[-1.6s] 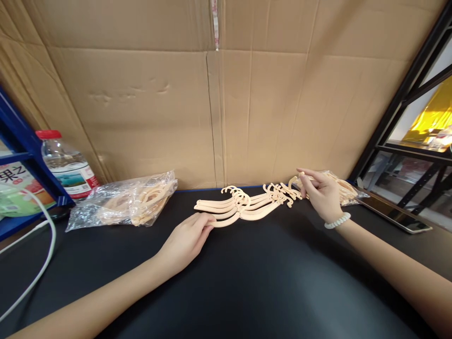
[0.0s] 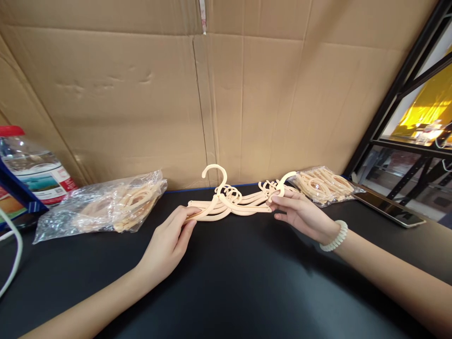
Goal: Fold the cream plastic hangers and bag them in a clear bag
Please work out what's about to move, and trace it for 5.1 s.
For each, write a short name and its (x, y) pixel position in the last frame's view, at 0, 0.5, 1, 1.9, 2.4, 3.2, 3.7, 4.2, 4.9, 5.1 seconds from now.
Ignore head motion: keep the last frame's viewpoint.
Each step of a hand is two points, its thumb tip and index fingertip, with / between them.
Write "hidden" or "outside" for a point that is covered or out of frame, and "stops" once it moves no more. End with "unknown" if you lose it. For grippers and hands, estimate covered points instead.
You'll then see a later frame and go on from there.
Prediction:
cream plastic hanger: (218, 195) (218, 199) (219, 201) (220, 205) (214, 199) (217, 198) (204, 197) (224, 240) stops
cream hanger end clip: (282, 185) (284, 184) (275, 195) (278, 190) (281, 187) (282, 188) (284, 193) (292, 237) (289, 231) (291, 226)
left hand: (196, 220)/(202, 215) (195, 220)/(199, 216) (196, 221)/(200, 217) (194, 222)/(199, 220) (195, 222)/(201, 219) (196, 223)/(203, 219) (192, 220)/(192, 214) (195, 248)/(190, 256) (192, 236)/(196, 236) (183, 215)/(186, 215)
right hand: (272, 197)/(273, 200) (277, 197)/(281, 203) (272, 204)/(275, 208) (269, 205)/(275, 206) (271, 201)/(276, 203) (269, 204)/(276, 205) (289, 192)/(286, 190) (295, 230)/(299, 228) (294, 220)/(298, 219) (297, 192)/(298, 194)

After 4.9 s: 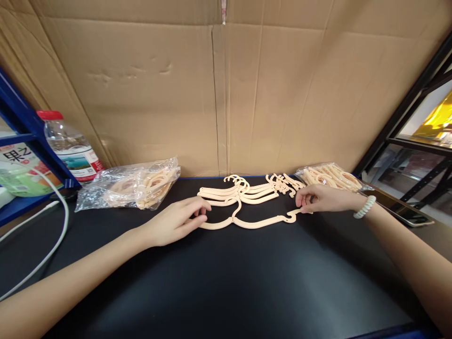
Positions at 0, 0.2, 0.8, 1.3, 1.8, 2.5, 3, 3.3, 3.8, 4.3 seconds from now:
cream plastic hanger: (239, 199) (239, 199) (239, 199) (239, 199) (238, 191) (233, 175) (232, 175) (233, 178) (236, 185) (237, 187)
cream hanger end clip: hidden hidden hidden hidden (297, 180) (288, 166) (296, 167) (295, 173) (285, 180) (285, 180)
left hand: (204, 214)/(207, 216) (197, 197)/(199, 197) (201, 203)/(203, 197) (207, 203)/(206, 201) (205, 196)/(202, 195) (199, 192)/(195, 193) (200, 196)/(189, 200) (202, 198)/(188, 202) stops
right hand: (297, 209)/(302, 209) (303, 183)/(304, 186) (298, 189)/(297, 190) (292, 192)/(289, 195) (298, 175)/(293, 179) (299, 169)/(295, 172) (285, 183)/(287, 181) (286, 184)/(287, 186) (282, 189)/(288, 191) (280, 192)/(286, 194)

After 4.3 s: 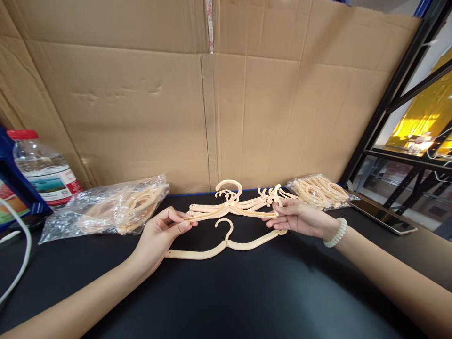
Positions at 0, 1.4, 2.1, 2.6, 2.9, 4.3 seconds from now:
cream plastic hanger: (230, 205) (236, 234) (225, 246) (227, 246) (227, 246) (220, 241)
cream hanger end clip: (277, 196) (299, 193) (295, 238) (304, 255) (288, 233) (283, 229)
left hand: (193, 223)/(179, 226) (193, 241)/(174, 243) (173, 265)/(166, 270) (182, 262)/(174, 269) (195, 254)/(196, 262) unknown
right hand: (273, 209)/(279, 211) (295, 198)/(294, 201) (292, 228)/(298, 233) (309, 267)/(301, 243) (294, 231)/(296, 229) (290, 232)/(279, 228)

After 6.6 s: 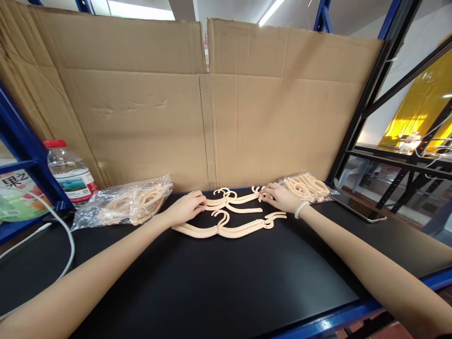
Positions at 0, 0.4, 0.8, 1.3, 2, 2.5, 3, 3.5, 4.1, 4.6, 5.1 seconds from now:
cream plastic hanger: (226, 204) (222, 188) (218, 200) (216, 201) (216, 200) (215, 201) (215, 200) (214, 200) (217, 202) (219, 205) (221, 207)
cream hanger end clip: hidden hidden (265, 189) (261, 186) (264, 193) (261, 199) (255, 191) (260, 185) (267, 194) (265, 197) (263, 200)
left hand: (205, 206)/(205, 209) (203, 198)/(201, 200) (197, 222)/(197, 221) (194, 221)/(195, 219) (195, 221)/(195, 220) (195, 221)/(196, 219) (194, 220)/(194, 219) (193, 220)/(194, 219) (194, 220)/(195, 219) stops
right hand: (264, 197)/(259, 195) (262, 199)/(258, 198) (265, 188)/(262, 190) (276, 176)/(275, 180) (259, 194)/(263, 197) (265, 189)/(269, 188) (261, 199)/(264, 198) (261, 198)/(266, 199) (262, 203)/(264, 204) (260, 206)/(267, 209) (258, 208)/(266, 211)

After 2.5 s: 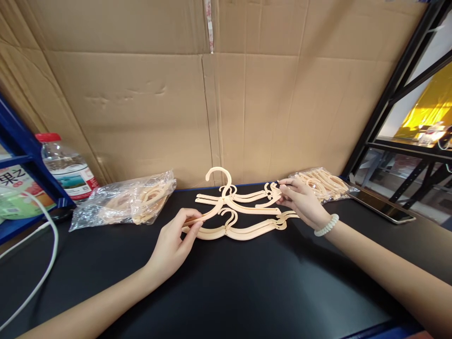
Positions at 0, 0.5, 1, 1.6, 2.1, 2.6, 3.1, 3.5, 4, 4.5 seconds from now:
cream plastic hanger: (222, 200) (222, 199) (222, 199) (224, 201) (227, 204) (230, 207) (225, 198) (219, 194) (235, 232) (231, 233)
cream hanger end clip: (273, 198) (266, 188) (273, 182) (281, 193) (278, 196) (276, 199) (281, 188) (285, 187) (294, 213) (289, 223)
left hand: (200, 222)/(201, 220) (199, 221)/(199, 219) (199, 220)/(199, 220) (199, 221)/(200, 220) (200, 222)/(200, 222) (201, 222)/(202, 223) (201, 222)/(202, 221) (199, 221)/(200, 220) (201, 235)/(203, 239) (200, 246)/(197, 252)
right hand: (278, 186)/(282, 185) (273, 197)/(277, 196) (274, 197)/(279, 198) (276, 202)/(278, 204) (274, 206)/(281, 209) (272, 209)/(280, 211) (271, 201)/(279, 203) (279, 188)/(277, 192) (292, 212)/(292, 212) (287, 222)/(291, 221)

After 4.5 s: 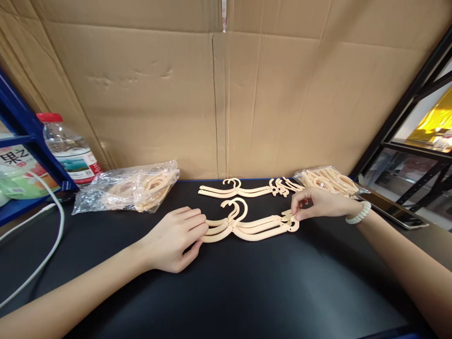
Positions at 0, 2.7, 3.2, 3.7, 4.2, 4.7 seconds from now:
right hand: (294, 219)/(297, 218) (293, 185)/(293, 187) (294, 183)/(293, 186) (295, 184)/(292, 186) (299, 187)/(296, 187) (289, 189)/(288, 191)

